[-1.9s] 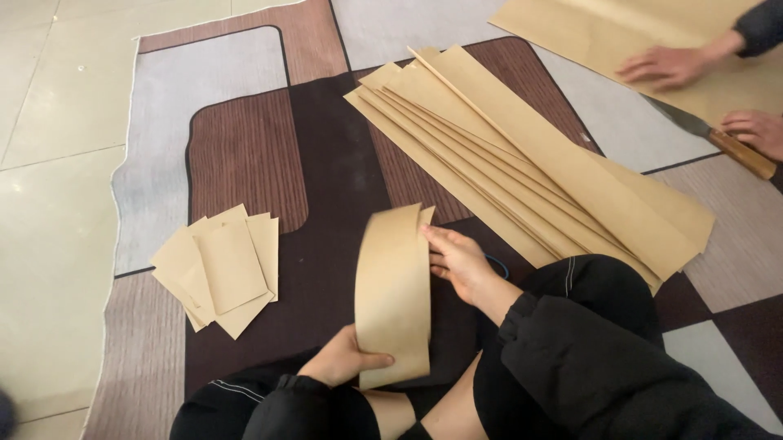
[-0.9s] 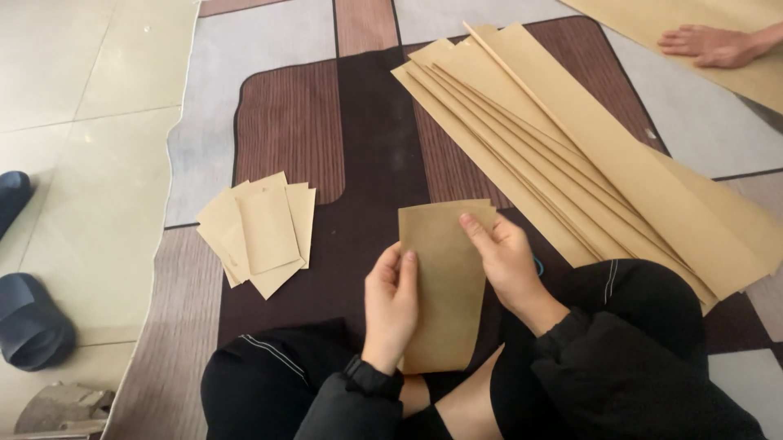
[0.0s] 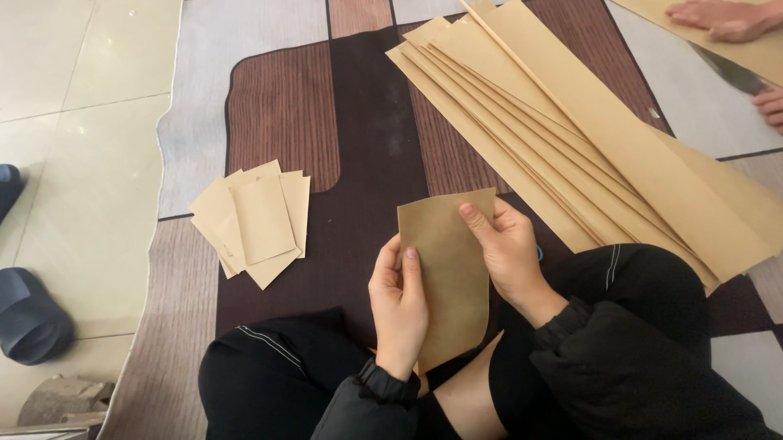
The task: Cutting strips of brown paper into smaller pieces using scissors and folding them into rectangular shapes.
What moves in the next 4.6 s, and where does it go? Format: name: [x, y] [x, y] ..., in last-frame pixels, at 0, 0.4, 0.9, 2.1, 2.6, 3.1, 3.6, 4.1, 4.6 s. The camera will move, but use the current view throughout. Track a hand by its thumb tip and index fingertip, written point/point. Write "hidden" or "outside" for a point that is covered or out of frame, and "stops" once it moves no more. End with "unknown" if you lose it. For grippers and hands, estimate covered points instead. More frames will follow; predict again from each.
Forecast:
long brown paper strip: [445, 276] [444, 276] [442, 276] [458, 298] [471, 280] [449, 235] [424, 230] [413, 248] [414, 249]
left hand: [413, 254]/[416, 233] [412, 255]/[416, 232] [412, 255]/[415, 232] [430, 277]/[438, 257] [411, 323]/[424, 310] [314, 270]/[322, 272] [310, 251]/[313, 257] [298, 263]/[306, 263] [305, 264]/[310, 268]
right hand: [468, 212]/[459, 211] [469, 212]/[459, 210] [468, 210]/[456, 209] [487, 229]/[481, 204] unknown

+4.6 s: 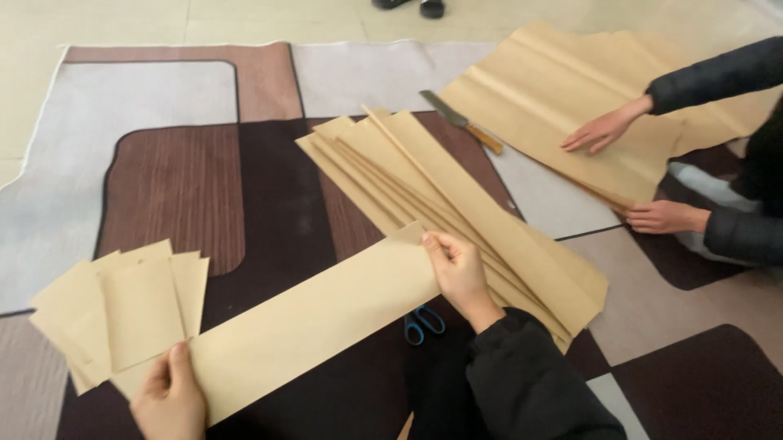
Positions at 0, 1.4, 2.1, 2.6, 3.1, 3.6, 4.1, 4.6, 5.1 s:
long brown paper strip: [312, 321] [342, 295] [335, 335] [319, 349] [345, 321] [313, 331] [248, 276] [282, 278] [319, 269]
left hand: [179, 350]/[185, 354] [208, 331]/[219, 327] [295, 335]/[296, 327] [298, 337]/[295, 333] [255, 342]/[254, 340] [256, 334]/[261, 318] [192, 328]/[197, 320] [237, 322]/[246, 310] [353, 370]/[330, 316]
right hand: [428, 239]/[420, 239] [476, 218]/[467, 212] [341, 299]/[331, 290] [302, 329]/[306, 331] [354, 266]/[354, 268] [323, 308]/[321, 277] [377, 259]/[368, 282] [339, 273]/[330, 281] [318, 317]/[341, 283]

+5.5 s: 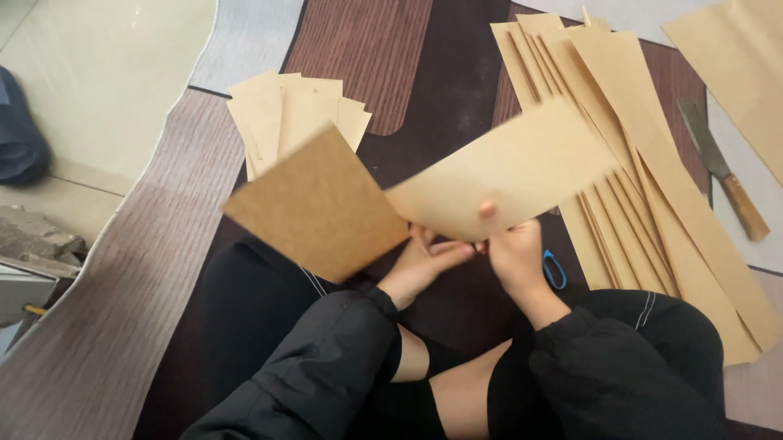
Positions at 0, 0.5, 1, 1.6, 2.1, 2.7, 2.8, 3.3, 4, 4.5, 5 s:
long brown paper strip: [410, 202] [459, 210] [417, 163] [401, 185] [395, 176] [392, 196] [395, 198] [403, 208] stops
blue and black scissors: [551, 265] [551, 265] [551, 265] [526, 239] [460, 264] [412, 304] [412, 298] [428, 275] [424, 269] stops
left hand: [470, 254]/[434, 218] [421, 214]/[416, 215] [356, 185]/[347, 186] [395, 198]/[383, 210] [384, 184]/[370, 180] [369, 215]/[372, 208] [376, 220]/[377, 211] [406, 236]/[402, 225] [418, 232]/[395, 219] stops
right hand: [487, 200]/[482, 223] [563, 156]/[523, 166] [559, 169]/[569, 182] [524, 264]/[550, 249] [475, 266]/[479, 266] [434, 312]/[412, 304] [435, 308]/[412, 304] [452, 291]/[432, 296] [446, 282]/[431, 297] [448, 281]/[436, 296] [441, 284]/[438, 293]

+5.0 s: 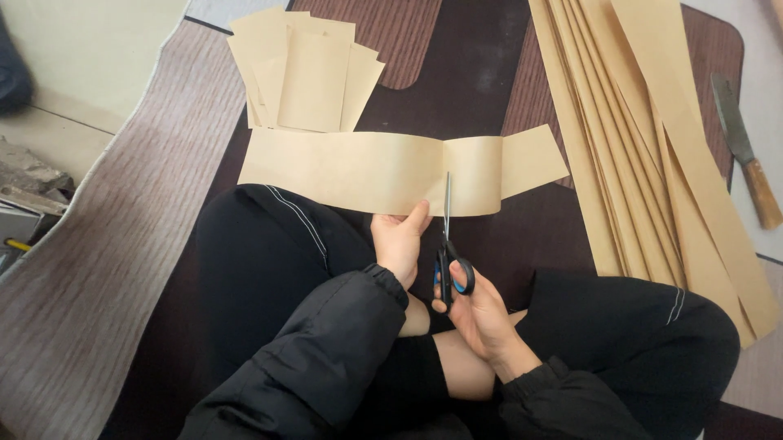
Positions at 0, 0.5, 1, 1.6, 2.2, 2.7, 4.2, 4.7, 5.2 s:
long brown paper strip: [414, 174] [412, 174] [413, 174] [414, 179] [413, 183] [411, 186] [403, 190] [411, 186] [491, 265]
blue and black scissors: [447, 244] [447, 244] [447, 244] [450, 243] [450, 241] [452, 240] [456, 239] [442, 281] [420, 251]
left hand: [426, 204]/[403, 189] [424, 203]/[401, 189] [424, 205]/[400, 190] [426, 211]/[402, 195] [427, 214]/[402, 200] [425, 218]/[400, 204] [422, 225]/[396, 211] [451, 240]/[427, 203] [466, 307]/[479, 279]
right hand: [453, 262]/[447, 271] [449, 263]/[441, 258] [446, 266]/[440, 249] [449, 265]/[447, 246] [450, 263]/[448, 245] [451, 260]/[449, 242] [454, 260]/[452, 242] [441, 297]/[442, 275] [521, 274]/[544, 220]

